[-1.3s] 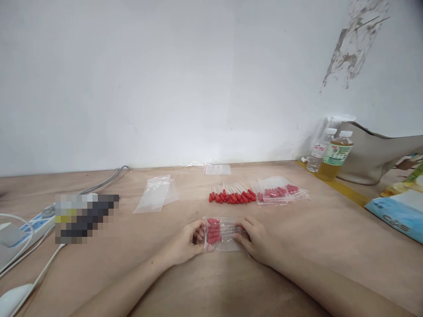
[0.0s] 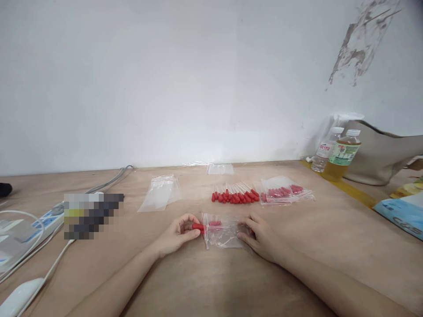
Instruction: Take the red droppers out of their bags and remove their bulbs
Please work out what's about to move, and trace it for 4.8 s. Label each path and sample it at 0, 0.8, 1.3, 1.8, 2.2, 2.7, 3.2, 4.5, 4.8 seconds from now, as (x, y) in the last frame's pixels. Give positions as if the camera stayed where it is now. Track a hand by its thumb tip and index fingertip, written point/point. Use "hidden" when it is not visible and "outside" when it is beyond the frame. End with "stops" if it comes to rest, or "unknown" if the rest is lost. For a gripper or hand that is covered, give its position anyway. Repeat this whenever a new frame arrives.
bunch of red-bulb droppers: (203, 229) (202, 191) (207, 194) (209, 194) (209, 194) (209, 194) (209, 194) (209, 194) hidden
bunch of red-bulb droppers: (220, 225) (220, 225) (220, 225) (220, 225) (220, 225) (219, 223) (217, 226) (189, 183) (213, 193)
left hand: (202, 231)/(200, 227) (204, 193)/(204, 193) (208, 201)/(207, 191) (199, 208)/(197, 212) (211, 230)/(213, 224) (212, 229)/(212, 217) (212, 229)/(212, 226) (185, 191)/(188, 186) (212, 195)/(219, 194)
right hand: (242, 234)/(238, 228) (242, 234)/(238, 228) (242, 235)/(238, 228) (242, 235)/(234, 222) (241, 234)/(232, 221) (240, 243)/(232, 219) (240, 242)/(231, 221) stops

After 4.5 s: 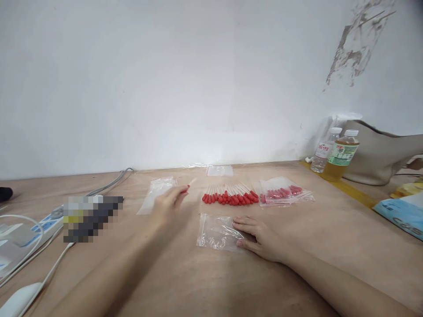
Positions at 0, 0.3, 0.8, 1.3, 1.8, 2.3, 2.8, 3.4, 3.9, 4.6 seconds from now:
clear zip bag: (219, 232) (219, 232) (220, 234) (223, 236) (222, 237) (158, 199) stops
clear zip bag: hidden hidden hidden hidden (284, 195) (283, 196) (270, 221) (236, 239) stops
bunch of red-bulb droppers: (188, 186) (212, 195) (207, 195) (207, 195) (207, 195) (207, 195) hidden hidden hidden hidden
left hand: (184, 193)/(187, 188) (211, 197)/(218, 196) (210, 217)/(216, 211) (211, 249)/(216, 220) (213, 235)/(206, 230) (150, 203)/(141, 194) (221, 232)/(217, 237) (227, 234)/(221, 225) (221, 231)/(219, 228) (222, 227)/(217, 231)
right hand: (240, 244)/(232, 224) (240, 245)/(231, 225) (240, 244)/(231, 225) (243, 250)/(231, 222) (250, 219)/(244, 212) (277, 203)/(270, 195) (267, 227)/(275, 236) (232, 237)/(228, 226) (220, 224)/(212, 226) (220, 224)/(220, 225)

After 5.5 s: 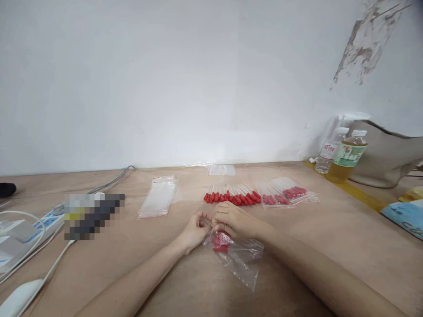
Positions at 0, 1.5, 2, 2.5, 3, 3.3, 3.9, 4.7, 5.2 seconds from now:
clear zip bag: (237, 252) (226, 229) (226, 228) stops
bunch of red-bulb droppers: (225, 249) (221, 232) (223, 233) (223, 229) (219, 227) (212, 223) (178, 187) (201, 198) (204, 196)
bunch of red-bulb droppers: (227, 240) (224, 219) stops
left hand: (217, 227)/(214, 221) (217, 237)/(218, 232) (218, 239)/(220, 230) (219, 236)/(225, 221) (217, 230)/(221, 228) (209, 226)/(213, 227) (177, 189)/(174, 189) (202, 205)/(203, 193) (199, 202)/(198, 193)
right hand: (216, 228)/(217, 230) (236, 232)/(239, 227) (238, 230)/(240, 226) (239, 227)/(241, 226) (238, 227)/(241, 228) (239, 227)/(241, 224) (239, 227)/(241, 226) (239, 227)/(241, 226) (239, 229)/(237, 219)

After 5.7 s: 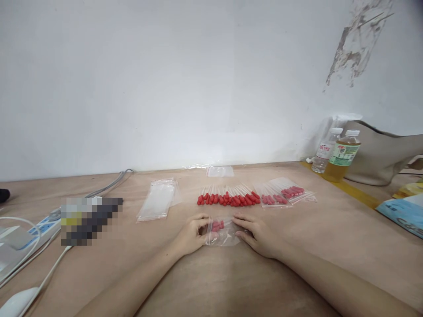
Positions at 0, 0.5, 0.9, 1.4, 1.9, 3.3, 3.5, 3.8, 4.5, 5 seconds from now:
clear zip bag: (224, 232) (223, 234) (223, 232) (221, 232) (221, 232) (223, 239) (221, 237) (222, 239) (162, 203) (159, 204)
clear zip bag: hidden hidden hidden hidden hidden (298, 193) (298, 193) (298, 193) (297, 195) (307, 231)
bunch of red-bulb droppers: (221, 225) (217, 227) (211, 221) (187, 179) (205, 196) (202, 198) (202, 198) (202, 198) hidden hidden
left hand: (218, 234)/(218, 224) (213, 232)/(214, 231) (204, 223)/(207, 218) (182, 185)/(182, 182) (210, 201)/(211, 200) (212, 246)/(221, 226) (210, 240)/(216, 224) (208, 228)/(207, 222) (152, 213)/(146, 208) (185, 224)/(187, 220)
right hand: (239, 232)/(231, 219) (238, 235)/(232, 221) (239, 236)/(232, 220) (239, 235)/(232, 223) (238, 235)/(233, 223) (237, 242)/(227, 226) (238, 244)/(227, 226) (240, 247)/(230, 227) (300, 202)/(292, 194) (279, 214)/(293, 222)

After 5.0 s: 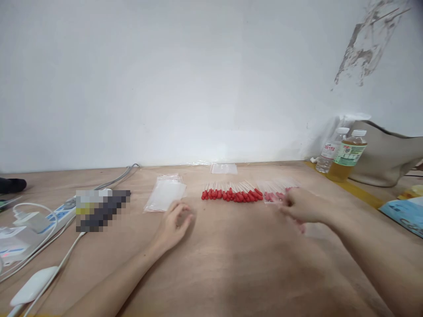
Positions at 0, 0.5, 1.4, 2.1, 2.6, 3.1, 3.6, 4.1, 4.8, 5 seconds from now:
clear zip bag: (307, 225) (240, 239) (241, 237) (238, 243) (237, 240) (228, 225) (228, 224) (231, 225) (234, 223) (233, 222)
bunch of red-bulb droppers: hidden (233, 241) (235, 238) (231, 241) (231, 240) (226, 231) (227, 228) (229, 229) (229, 226) (227, 223)
bunch of red-bulb droppers: hidden (233, 226) (230, 228) (230, 229) (230, 229) (225, 216) stops
left hand: (190, 216)/(191, 213) (224, 218)/(215, 219) (225, 229)/(219, 223) (224, 224)/(218, 222) (225, 221)/(218, 222) (211, 218)/(215, 221) (216, 226)/(217, 224) (223, 233)/(224, 225) (222, 230)/(230, 220) (220, 224)/(227, 220)
right hand: (281, 210)/(294, 218) (232, 219)/(234, 222) (219, 220)/(215, 222) (220, 221)/(215, 220) (220, 222)/(219, 225) (230, 233)/(226, 225) (244, 235)/(238, 219) (245, 234)/(240, 220) (245, 227)/(240, 221) (245, 226)/(240, 221)

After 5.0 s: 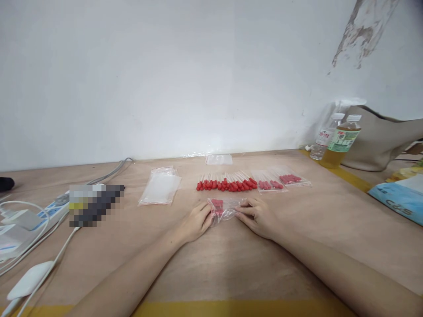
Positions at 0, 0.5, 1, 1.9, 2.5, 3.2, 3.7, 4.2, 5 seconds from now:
bunch of red-bulb droppers: (220, 212) (210, 207) (174, 182) (195, 185) (194, 185) (194, 185) (194, 185) (194, 185) hidden
bunch of red-bulb droppers: (222, 204) (222, 204) (222, 204) (222, 204) (221, 206) (217, 209) (207, 201) (177, 172) (193, 185)
left hand: (213, 213)/(221, 209) (209, 209)/(215, 206) (170, 183)/(171, 183) (195, 191)/(194, 185) (215, 212)/(217, 203) (212, 216)/(215, 209) (204, 203)/(203, 197) (172, 176)/(172, 172) (197, 191)/(194, 178)

